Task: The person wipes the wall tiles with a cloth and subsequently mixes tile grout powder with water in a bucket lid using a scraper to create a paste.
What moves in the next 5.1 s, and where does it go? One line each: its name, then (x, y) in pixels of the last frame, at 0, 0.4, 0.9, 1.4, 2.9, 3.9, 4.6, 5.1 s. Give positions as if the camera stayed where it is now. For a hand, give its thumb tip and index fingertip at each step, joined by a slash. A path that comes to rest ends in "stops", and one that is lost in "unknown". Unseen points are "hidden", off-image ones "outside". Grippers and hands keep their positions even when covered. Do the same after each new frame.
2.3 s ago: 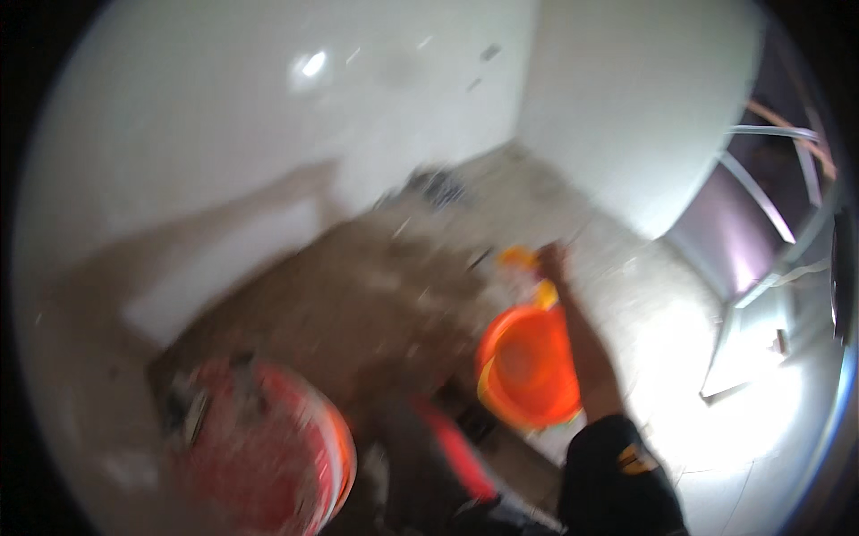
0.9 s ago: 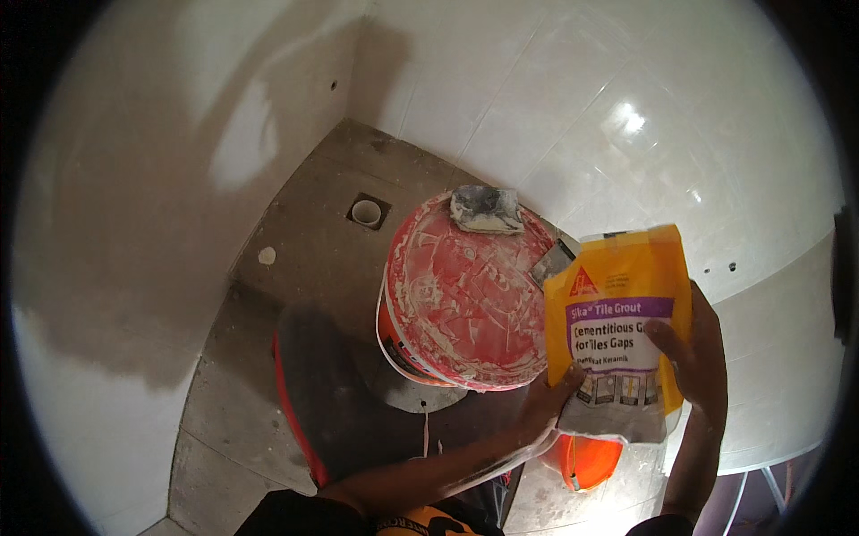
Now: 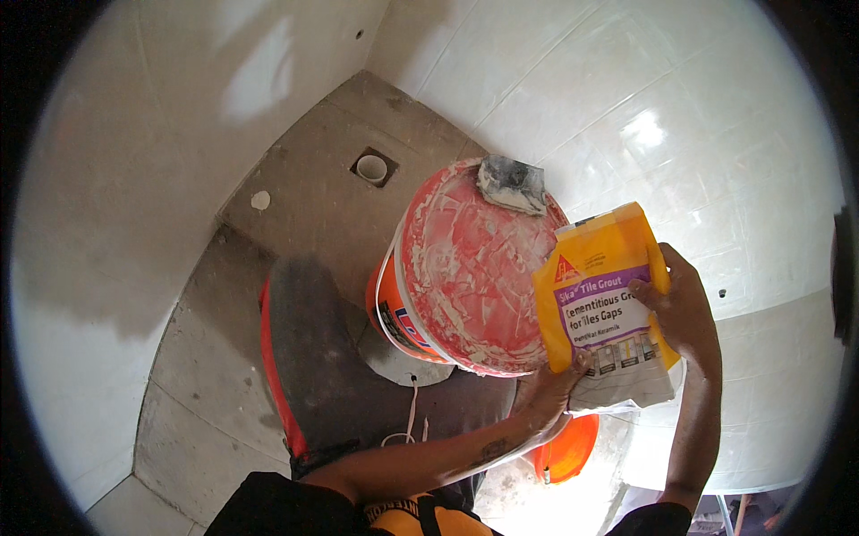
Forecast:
yellow tile grout bag: (604, 308) (606, 315) (599, 323) (605, 332) (612, 323) (620, 320) stops
left hand: (586, 353)/(595, 343) (588, 365)/(595, 347) (581, 382)/(591, 360) (560, 379)/(580, 370) (580, 365)/(595, 358) (563, 358)/(570, 347) (576, 352)/(585, 342) (577, 349)/(590, 342)
right hand: (634, 282)/(638, 264) (632, 287)/(631, 266) (624, 298)/(624, 275) (638, 304)/(635, 284) (640, 280)/(641, 278) (647, 270)/(643, 277) (643, 265)/(642, 268) (645, 258)/(644, 264)

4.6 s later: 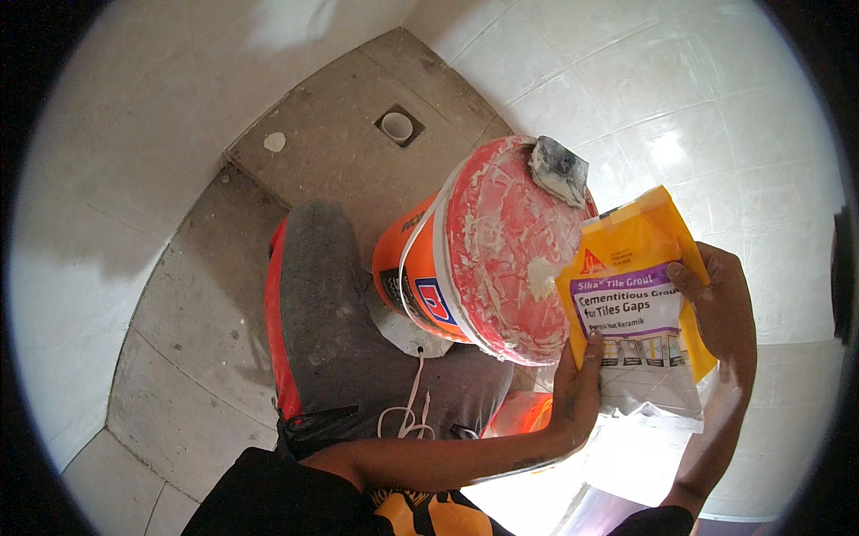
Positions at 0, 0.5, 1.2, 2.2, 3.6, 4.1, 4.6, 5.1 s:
yellow tile grout bag: (636, 307) (640, 303) (638, 293) (642, 292) (652, 305) (654, 298) (660, 300) (653, 299)
left hand: (592, 333)/(597, 326) (594, 330)/(602, 326) (588, 325)/(589, 316) (589, 320)/(596, 317) (599, 328)/(613, 325) (598, 321)/(617, 318) (602, 307)/(611, 315) (585, 310)/(603, 308)
right hand: (669, 263)/(665, 266) (672, 256)/(667, 262) (670, 246)/(668, 254) (676, 246)/(671, 248) (687, 266)/(683, 264) (687, 261)/(684, 257) (694, 265)/(689, 254) (690, 247)/(683, 259)

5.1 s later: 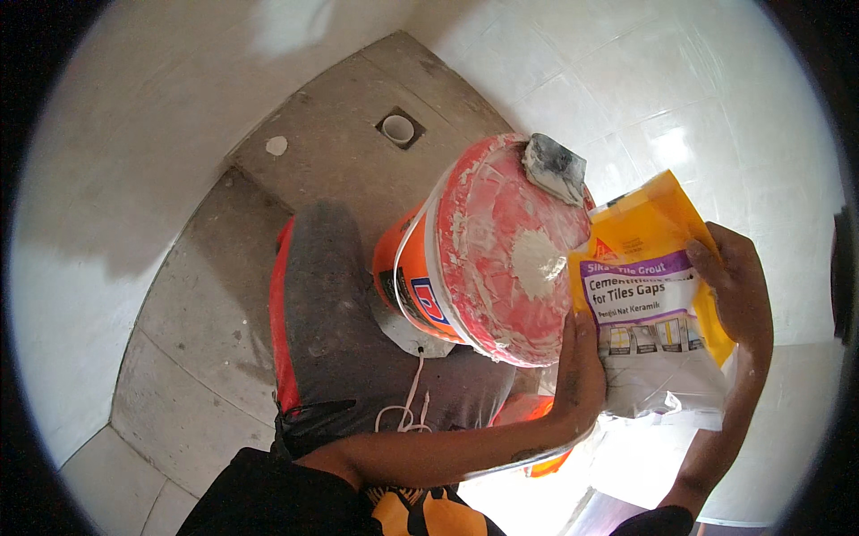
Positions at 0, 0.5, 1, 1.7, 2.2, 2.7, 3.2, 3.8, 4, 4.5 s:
yellow tile grout bag: (650, 297) (648, 296) (641, 291) (648, 293) (654, 299) (651, 294) (653, 293) (652, 316) stops
left hand: (580, 310)/(601, 308) (575, 315)/(600, 312) (589, 304)/(605, 305) (601, 305)/(606, 306) (594, 310)/(604, 309) (587, 301)/(612, 301) (589, 303)/(613, 305) (600, 331)/(602, 327) (600, 331)/(604, 327) (603, 329)/(609, 326)
right hand: (686, 242)/(680, 255) (697, 236)/(688, 254) (693, 235)/(685, 253) (694, 237)/(687, 255) (693, 243)/(692, 263) (690, 236)/(689, 253) (691, 237)/(694, 260) (692, 268)/(695, 290) stops

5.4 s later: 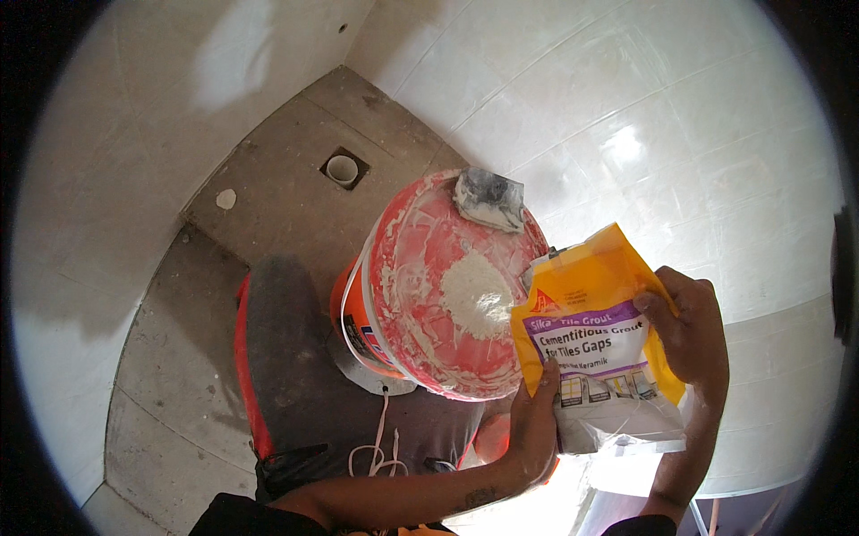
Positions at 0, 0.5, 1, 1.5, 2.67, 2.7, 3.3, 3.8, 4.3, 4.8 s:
yellow tile grout bag: (597, 340) (585, 347) (586, 351) (598, 349) (625, 358) (615, 356) (522, 334) (534, 327) stops
left hand: (552, 361)/(563, 356) (545, 364)/(555, 360) (547, 365)/(557, 360) (546, 359)/(549, 356) outside/(324, 11) (227, 11)/(283, 32) (171, 201)/(178, 190) (238, 203)/(238, 191) (227, 208)/(224, 193) (239, 191)/(229, 173)
right hand: (636, 288)/(642, 305) (631, 293)/(640, 305) (634, 299)/(643, 312) (641, 320)/(649, 318) (619, 340)/(622, 337) (608, 336)/(611, 334) (515, 342)/(521, 342) (552, 332)/(552, 329) (510, 448)/(514, 452) (544, 428)/(553, 430)

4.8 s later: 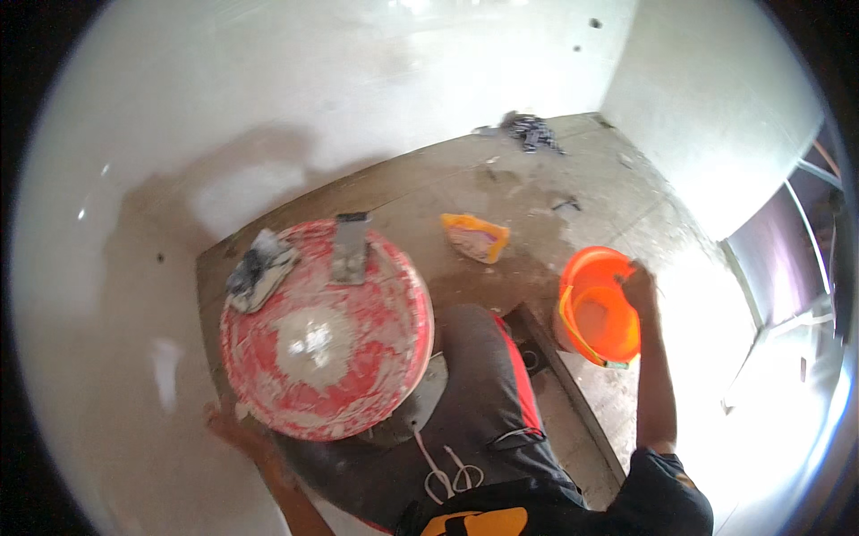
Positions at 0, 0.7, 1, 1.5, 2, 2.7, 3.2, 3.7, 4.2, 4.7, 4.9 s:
narrow metal scraper with black grip: (349, 248) (365, 238) (283, 297) (287, 334) (281, 337) (284, 343) (284, 346) (306, 323) (304, 336) (327, 326) (323, 338)
left hand: (212, 419)/(207, 411) (266, 390)/(253, 390) (267, 387)/(263, 386) (269, 389)/(266, 388) stops
right hand: (607, 278)/(618, 269) (375, 216)/(391, 207) (318, 265)/(309, 254) (308, 322)/(298, 312) (305, 317)/(291, 307) (313, 329)/(295, 323) (310, 330)/(298, 319) (329, 314)/(319, 297) (325, 324)/(313, 313) (356, 309)/(338, 303) (358, 317)/(336, 318)

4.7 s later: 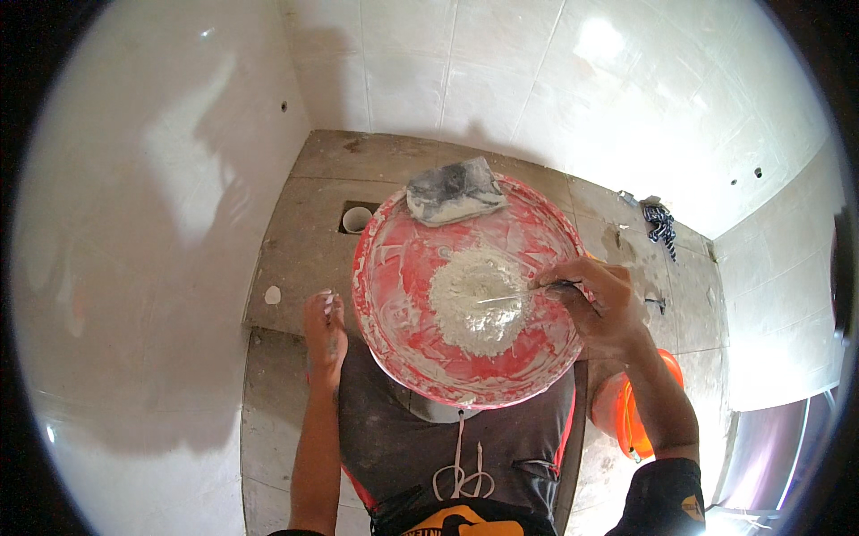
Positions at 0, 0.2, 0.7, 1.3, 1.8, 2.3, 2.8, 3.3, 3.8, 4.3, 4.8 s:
narrow metal scraper with black grip: (523, 292) (513, 301) (534, 314) (511, 312) (489, 293) (507, 271) (513, 293) (499, 270) (535, 296) (525, 282) (531, 287)
right hand: (549, 292)/(546, 278) (548, 301)/(542, 291) (566, 317)/(560, 313) (548, 313)/(537, 302) (521, 292)/(519, 279) (531, 273)/(533, 262) (541, 290)/(544, 280) (522, 271)/(526, 258) (553, 298)/(558, 285) (539, 294)/(543, 280) (548, 287)/(553, 276)

